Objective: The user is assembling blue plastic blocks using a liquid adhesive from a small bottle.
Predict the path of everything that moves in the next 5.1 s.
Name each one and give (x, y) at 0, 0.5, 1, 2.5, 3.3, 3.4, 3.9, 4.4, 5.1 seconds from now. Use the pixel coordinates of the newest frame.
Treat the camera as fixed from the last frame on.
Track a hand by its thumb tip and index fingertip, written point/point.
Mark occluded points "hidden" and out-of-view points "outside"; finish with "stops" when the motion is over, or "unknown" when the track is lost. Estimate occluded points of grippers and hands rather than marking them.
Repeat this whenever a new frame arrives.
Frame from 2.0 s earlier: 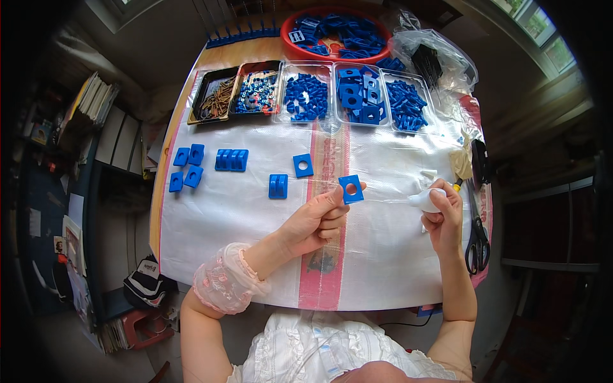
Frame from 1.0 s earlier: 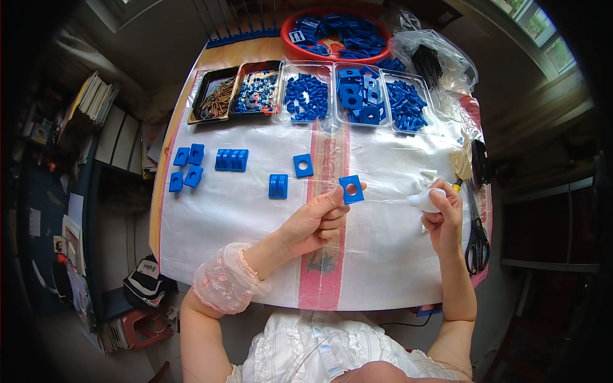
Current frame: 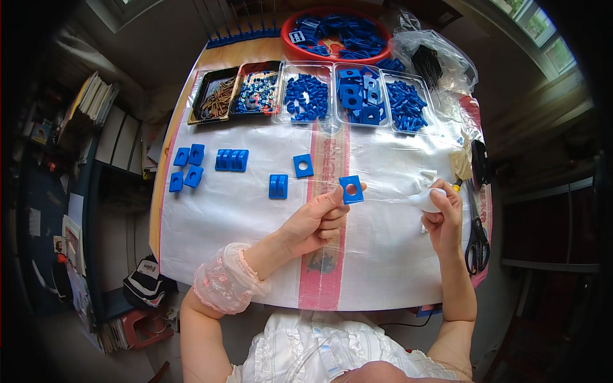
small white glue bottle: (427, 200) (426, 200) (426, 200) (434, 151) (407, 156) (407, 156) (404, 158) stops
left hand: (339, 185)/(362, 189) (339, 186)/(363, 191) (339, 185)/(362, 189) (336, 183)/(358, 185) (336, 183)/(357, 186) (336, 183)/(357, 186) (336, 183)/(357, 186) (333, 181)/(356, 184) (337, 189)/(343, 206)
right hand: (434, 190)/(435, 199) (433, 191)/(434, 200) (433, 190)/(435, 200) (425, 158)/(428, 142) (400, 163)/(408, 154) (400, 163)/(409, 155) (398, 166)/(406, 154) (423, 174)/(435, 155) (351, 216)/(348, 178)

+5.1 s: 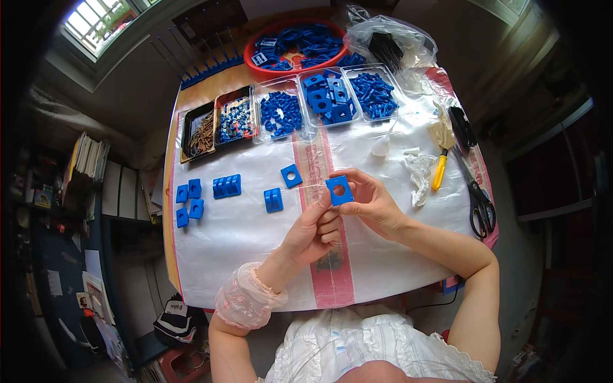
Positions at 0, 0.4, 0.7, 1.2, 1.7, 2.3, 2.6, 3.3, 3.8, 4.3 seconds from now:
flat blue plate with round hole: (339, 191) (342, 193) (345, 193) (352, 189) (354, 206) (350, 205) (351, 206) (363, 193) (360, 190) (355, 198)
blue ribbed plastic block: (273, 200) (273, 200) (273, 200) (273, 200) (273, 200) (273, 200) (273, 200) (274, 199) (301, 180) (344, 197)
left hand: (324, 189)/(333, 203) (324, 189)/(335, 207) (326, 189)/(340, 204) (323, 183)/(343, 184) (356, 213)/(361, 201) (342, 200)/(363, 204) (339, 199)/(364, 208) (280, 197)/(258, 198) (301, 182)/(300, 180) (332, 192)/(349, 194)
right hand: (341, 210)/(331, 176) (344, 212)/(332, 178) (346, 213)/(333, 177) (356, 207)/(352, 177) (370, 212)/(357, 194) (355, 216)/(356, 193) (358, 219)/(355, 194) (369, 205)/(368, 180) (368, 205)/(364, 179) (362, 207)/(359, 186)

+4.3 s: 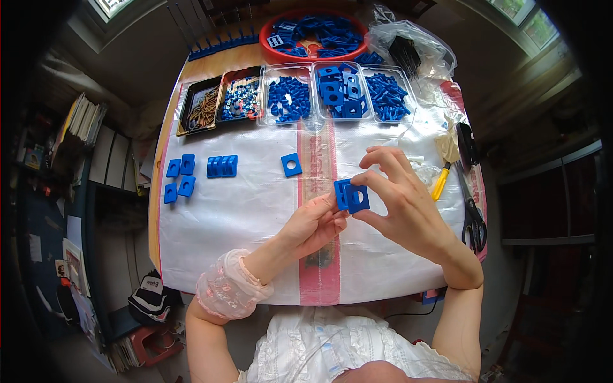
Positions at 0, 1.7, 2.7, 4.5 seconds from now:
right hand: (364, 208)/(364, 187) (357, 208)/(354, 188) (356, 207)/(352, 187) unknown

